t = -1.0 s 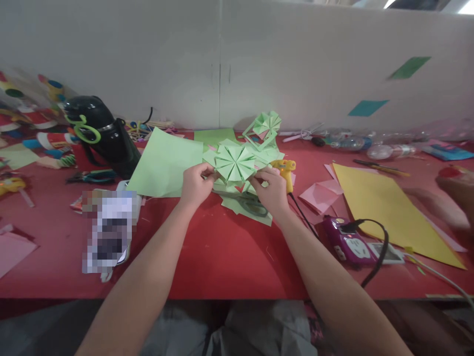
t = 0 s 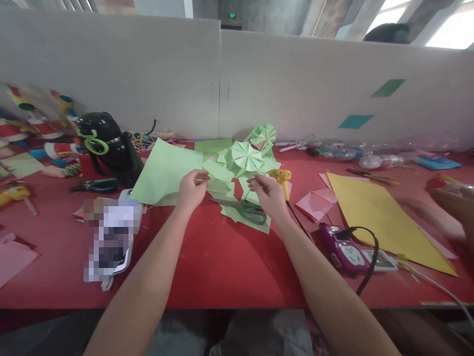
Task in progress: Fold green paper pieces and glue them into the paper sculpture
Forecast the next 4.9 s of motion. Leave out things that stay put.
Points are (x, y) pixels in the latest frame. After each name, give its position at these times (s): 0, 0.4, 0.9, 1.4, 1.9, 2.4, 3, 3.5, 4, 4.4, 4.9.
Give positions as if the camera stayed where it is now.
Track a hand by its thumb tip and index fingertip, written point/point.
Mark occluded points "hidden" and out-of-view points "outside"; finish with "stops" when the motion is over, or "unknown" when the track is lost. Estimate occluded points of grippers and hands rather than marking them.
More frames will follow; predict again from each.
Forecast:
green paper pavilion with pleated roof: (247, 158) (220, 164) stops
light green paper strip: (221, 190) (221, 190) (230, 195) (228, 190) (221, 185) (220, 202) (234, 208) (230, 209) (228, 210) (229, 212) (230, 216)
left hand: (206, 183)/(209, 176) (209, 184)/(212, 178) (228, 197)/(234, 197) (225, 176)/(228, 180) (216, 178)/(211, 171) (225, 183)/(220, 174) (226, 195)/(225, 196) (231, 200)/(232, 198) (233, 196)/(232, 197) (231, 200)/(231, 203) (232, 211)/(234, 211)
right hand: (252, 181)/(249, 179) (253, 187)/(248, 177) (248, 202)/(247, 195) (241, 203)/(230, 197) (234, 195)/(235, 184) (233, 193)/(233, 191) (236, 203)/(234, 199) (238, 200)/(234, 199) (238, 199)/(234, 197) (239, 201)/(233, 201) (239, 202)/(236, 195)

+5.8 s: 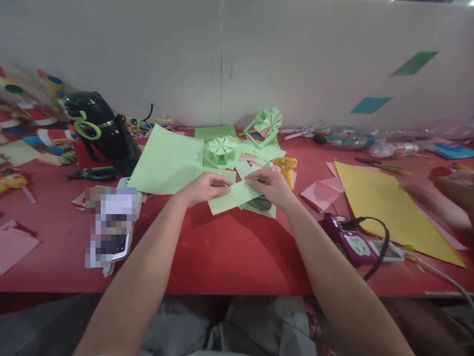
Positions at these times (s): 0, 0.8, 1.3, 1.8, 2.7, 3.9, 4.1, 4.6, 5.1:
light green paper strip: (234, 197) (231, 210) (236, 209) (230, 205) (230, 204) (232, 200) (233, 200) (236, 226) (232, 231)
left hand: (233, 190)/(235, 187) (242, 185)/(241, 192) (247, 191)/(240, 194) (242, 191)/(238, 193) (241, 189)/(237, 195) (235, 186)/(233, 194) (234, 190)/(231, 196) (229, 213)/(232, 215) (211, 222)/(220, 222)
right hand: (246, 181)/(244, 180) (244, 186)/(239, 185) (244, 184)/(239, 182) (242, 182)/(240, 183) (243, 182)/(243, 184) (248, 180)/(248, 180) (246, 186)/(245, 184) (245, 215)/(241, 219) (249, 223)/(239, 222)

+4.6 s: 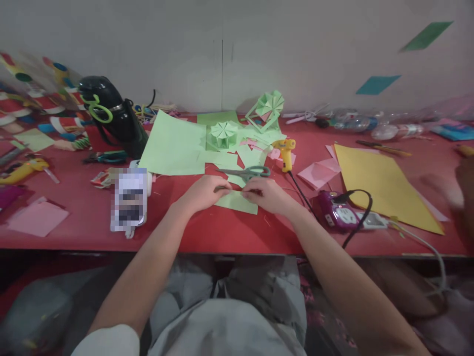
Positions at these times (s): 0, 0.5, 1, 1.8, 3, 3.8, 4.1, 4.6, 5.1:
light green paper strip: (236, 201) (233, 205) (236, 207) stops
left hand: (230, 189)/(233, 191) (214, 197)/(222, 199) (222, 201)/(227, 202) (224, 207)/(231, 205) (229, 208)/(235, 205) (236, 217)/(235, 200) (235, 217)/(234, 200) (233, 218)/(234, 201) (235, 223)/(235, 202)
right hand: (245, 191)/(242, 195) (248, 198)/(240, 198) (249, 200)/(239, 200) (245, 213)/(237, 199) (250, 218)/(237, 200) stops

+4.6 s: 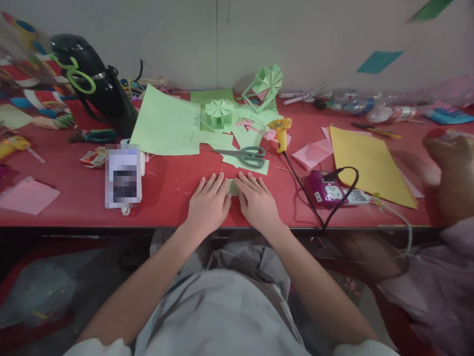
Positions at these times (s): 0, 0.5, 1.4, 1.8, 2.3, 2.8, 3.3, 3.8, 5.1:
left hand: (228, 194)/(229, 180) (229, 200)/(230, 180) (222, 204)/(218, 181) (212, 189)/(215, 182) (223, 179)/(224, 186) (222, 179)/(225, 186) (221, 182)/(224, 184) (227, 182)/(229, 185) (213, 187)/(219, 191)
right hand: (243, 192)/(233, 180) (243, 194)/(230, 178) (250, 192)/(250, 178) (253, 192)/(256, 177) (255, 190)/(255, 179) (260, 181)/(256, 179) (247, 183)/(248, 184) (244, 181)/(242, 182) (246, 186)/(243, 189)

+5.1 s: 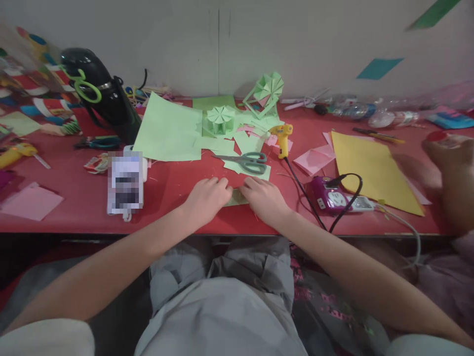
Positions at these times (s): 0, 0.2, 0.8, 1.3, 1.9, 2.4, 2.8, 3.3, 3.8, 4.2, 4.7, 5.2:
left hand: (214, 194)/(220, 198) (217, 196)/(221, 202) (228, 206)/(228, 194) (213, 190)/(222, 193) (214, 192)/(222, 192) (214, 192)/(222, 193) (213, 195)/(220, 197) (223, 209)/(226, 196) (212, 192)/(220, 194) (213, 190)/(221, 192) (215, 192)/(221, 196) (215, 200)/(219, 201)
right hand: (247, 192)/(245, 195) (248, 195)/(243, 195) (249, 188)/(242, 191) (248, 189)/(243, 191) (252, 188)/(240, 191) (248, 189)/(242, 191) (249, 194)/(243, 196) (251, 201)/(240, 195) (252, 187)/(244, 191) (249, 190)/(243, 192) (248, 189)/(242, 192) (249, 200)/(245, 202)

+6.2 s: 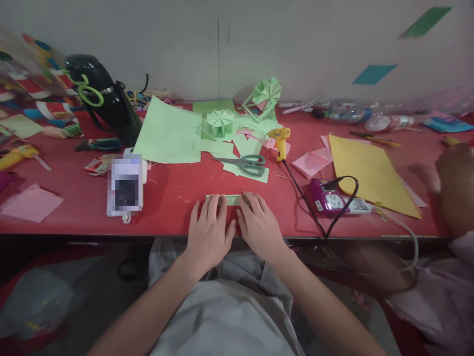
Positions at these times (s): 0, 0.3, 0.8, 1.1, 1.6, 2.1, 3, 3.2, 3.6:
left hand: (231, 220)/(226, 198) (230, 220)/(226, 200) (220, 207)/(220, 204) (213, 194)/(218, 199) (210, 193)/(218, 197) (217, 197)/(221, 202) (214, 210)/(221, 205) (213, 200)/(219, 203) (213, 193)/(219, 196)
right hand: (241, 211)/(239, 197) (241, 210)/(238, 198) (249, 206)/(240, 199) (251, 194)/(242, 197) (253, 193)/(245, 197) (251, 199)/(244, 200) (252, 209)/(241, 202) (252, 198)/(243, 201) (252, 194)/(245, 199)

